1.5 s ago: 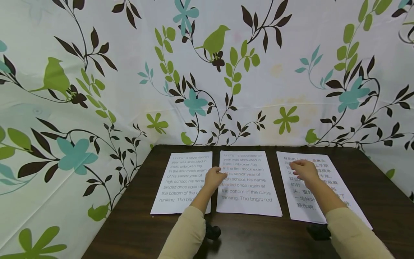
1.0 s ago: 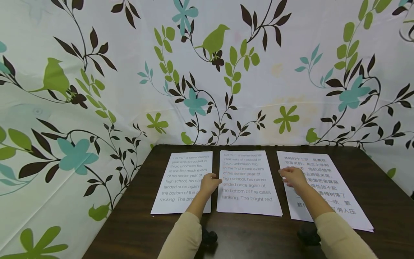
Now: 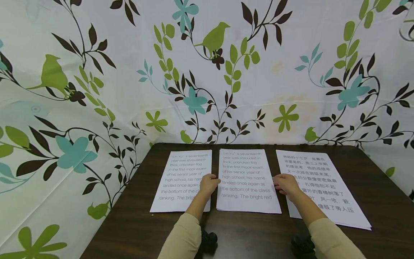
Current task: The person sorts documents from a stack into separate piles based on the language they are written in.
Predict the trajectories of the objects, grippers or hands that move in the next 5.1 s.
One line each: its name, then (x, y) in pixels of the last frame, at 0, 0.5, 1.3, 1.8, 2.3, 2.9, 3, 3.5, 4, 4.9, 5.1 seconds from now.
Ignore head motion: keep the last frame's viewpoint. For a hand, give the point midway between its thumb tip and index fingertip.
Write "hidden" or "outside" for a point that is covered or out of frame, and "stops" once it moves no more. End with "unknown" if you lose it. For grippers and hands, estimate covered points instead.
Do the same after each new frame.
white sheet with English text: (246, 178) (246, 179) (247, 178) (242, 174) (231, 167) (214, 163) (210, 163) (197, 164) (186, 165) (185, 176) (186, 178)
left hand: (216, 181) (219, 183) (218, 188) (213, 184) (202, 179) (184, 175) (181, 174) (166, 174) (153, 175) (154, 185) (155, 186)
right hand: (274, 181) (275, 182) (274, 189) (268, 184) (258, 177) (239, 171) (237, 171) (222, 172) (211, 175) (208, 184) (208, 185)

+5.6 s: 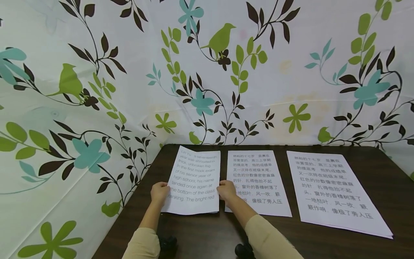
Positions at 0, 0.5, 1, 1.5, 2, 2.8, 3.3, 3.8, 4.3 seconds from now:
left hand: (165, 189) (162, 187) (163, 182) (169, 175) (179, 168) (202, 162) (214, 164) (222, 170) (224, 176)
right hand: (218, 188) (219, 188) (217, 187) (227, 179) (238, 173) (262, 166) (276, 166) (284, 172) (286, 179)

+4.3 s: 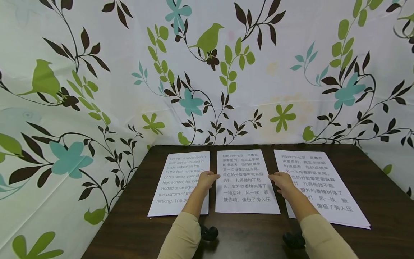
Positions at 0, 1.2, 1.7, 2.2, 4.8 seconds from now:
white sheet with Chinese text: (245, 179) (244, 182) (242, 183) (242, 183) (307, 164)
left hand: (215, 177) (215, 182) (216, 188) (215, 189) (273, 171)
right hand: (274, 177) (274, 182) (268, 186) (268, 187) unknown

